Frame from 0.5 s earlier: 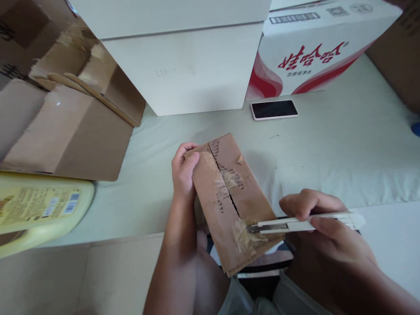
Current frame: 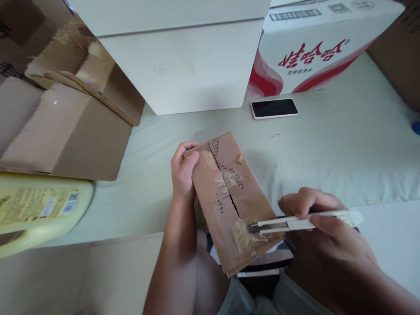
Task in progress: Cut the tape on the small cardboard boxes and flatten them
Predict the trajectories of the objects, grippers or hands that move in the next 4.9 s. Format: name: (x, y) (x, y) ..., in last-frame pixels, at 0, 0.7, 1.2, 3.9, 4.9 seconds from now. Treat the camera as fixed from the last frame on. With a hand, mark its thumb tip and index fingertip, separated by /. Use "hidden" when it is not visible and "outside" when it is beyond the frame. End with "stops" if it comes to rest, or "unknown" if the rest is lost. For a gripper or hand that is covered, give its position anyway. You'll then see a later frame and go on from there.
small taped brown cardboard box: (233, 203) (233, 203) (233, 203) (228, 190) (241, 158)
white utility knife: (307, 222) (304, 219) (302, 219) (272, 167) (287, 150)
left hand: (200, 153)/(197, 150) (201, 152)/(198, 149) (201, 152)/(198, 149) (182, 148)/(182, 149) (208, 148)/(214, 152)
right hand: (307, 214)/(302, 223) (304, 211)/(302, 221) (306, 210)/(304, 222) (280, 180)/(270, 170) (269, 182)/(275, 172)

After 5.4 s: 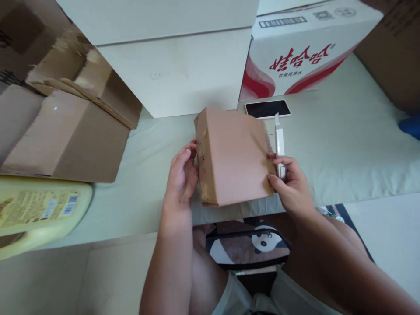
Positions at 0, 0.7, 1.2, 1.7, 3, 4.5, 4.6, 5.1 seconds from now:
small taped brown cardboard box: (234, 157) (232, 152) (230, 153) (227, 156) (224, 159) stops
white utility knife: (280, 147) (277, 148) (276, 148) (272, 150) (271, 162) (263, 167) stops
left hand: (189, 148)/(193, 149) (179, 146)/(197, 143) (184, 148)/(197, 146) (196, 165)/(194, 146) (196, 159)/(207, 151) (193, 151)/(197, 153) stops
right hand: (266, 175)/(272, 165) (266, 174)/(269, 166) (264, 174)/(267, 167) (262, 174)/(265, 168) (259, 174)/(266, 165) (257, 177)/(259, 170) stops

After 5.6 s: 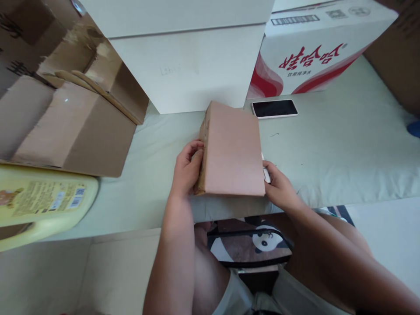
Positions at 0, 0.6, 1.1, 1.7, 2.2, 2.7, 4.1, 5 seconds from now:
small taped brown cardboard box: (231, 151) (252, 148) (243, 141) (239, 141) (229, 128) (216, 111) (185, 120) (223, 135)
white utility knife: (266, 171) (294, 160) (286, 165) (277, 169) (284, 197) (287, 189) (275, 203) (268, 152)
left hand: (203, 147)/(206, 145) (223, 157)/(223, 149) (215, 150)/(212, 135) (206, 154)/(227, 153) unknown
right hand: (254, 178)/(252, 165) (278, 166)/(284, 156) (273, 170)/(275, 159) (263, 175)/(267, 162) (296, 219)/(272, 194) (298, 213)/(278, 186) (281, 215)/(270, 206) (259, 190)/(252, 168)

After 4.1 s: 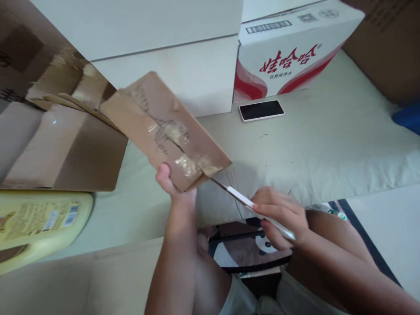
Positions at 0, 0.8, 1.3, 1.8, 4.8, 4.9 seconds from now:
small taped brown cardboard box: (167, 133) (209, 143) (237, 144) (233, 147) hidden (335, 68)
white utility knife: (256, 208) (257, 176) stops
left hand: (160, 162)/(164, 140) (168, 157)/(183, 152) (200, 153)/(199, 144) unknown
right hand: (265, 219)/(252, 211) (248, 195)/(240, 172) (254, 177)/(253, 165) (248, 178)/(254, 171) unknown

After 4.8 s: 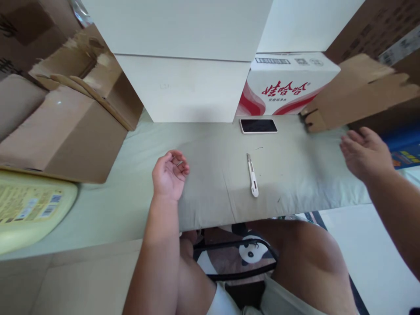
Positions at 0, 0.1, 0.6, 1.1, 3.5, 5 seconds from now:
white utility knife: (253, 177) (253, 177) (253, 177) (253, 177) hidden (282, 216)
small taped brown cardboard box: (62, 131) (62, 131) (62, 131) hidden (216, 154) (209, 188)
left hand: (171, 153)/(178, 155) (170, 153)/(177, 154) (140, 160)/(147, 170) (93, 177)/(97, 191) unknown

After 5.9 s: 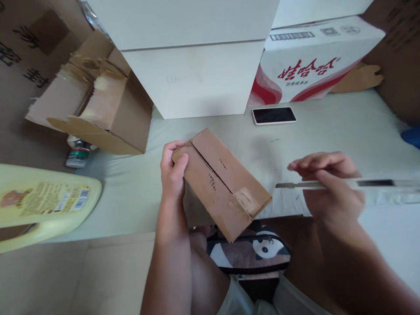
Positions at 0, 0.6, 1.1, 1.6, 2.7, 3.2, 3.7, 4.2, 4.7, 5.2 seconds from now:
white utility knife: (351, 185) (256, 169) hidden hidden hidden (266, 197) (266, 197) (267, 186) (273, 167) (258, 176)
small taped brown cardboard box: (221, 184) (202, 191) (238, 159) (241, 157) (252, 147) (255, 145) (246, 144) (234, 143) (227, 135) (228, 137)
left hand: (189, 152)/(183, 147) (165, 155)/(163, 152) (190, 151)/(193, 150) (197, 150)/(205, 154) (212, 174)/(194, 145) (209, 159)/(211, 156) (198, 155)/(201, 153) (183, 148)/(185, 150) (181, 150)/(184, 149) (189, 151)/(195, 149)
right hand: (309, 172)/(308, 178) (255, 186)/(252, 190) (257, 196)/(252, 174) (245, 195)/(244, 180) (250, 181)/(251, 166) (251, 181)/(250, 172) (259, 176)/(259, 166) (263, 179)/(260, 174) (271, 170)/(265, 163) (261, 172)/(256, 167)

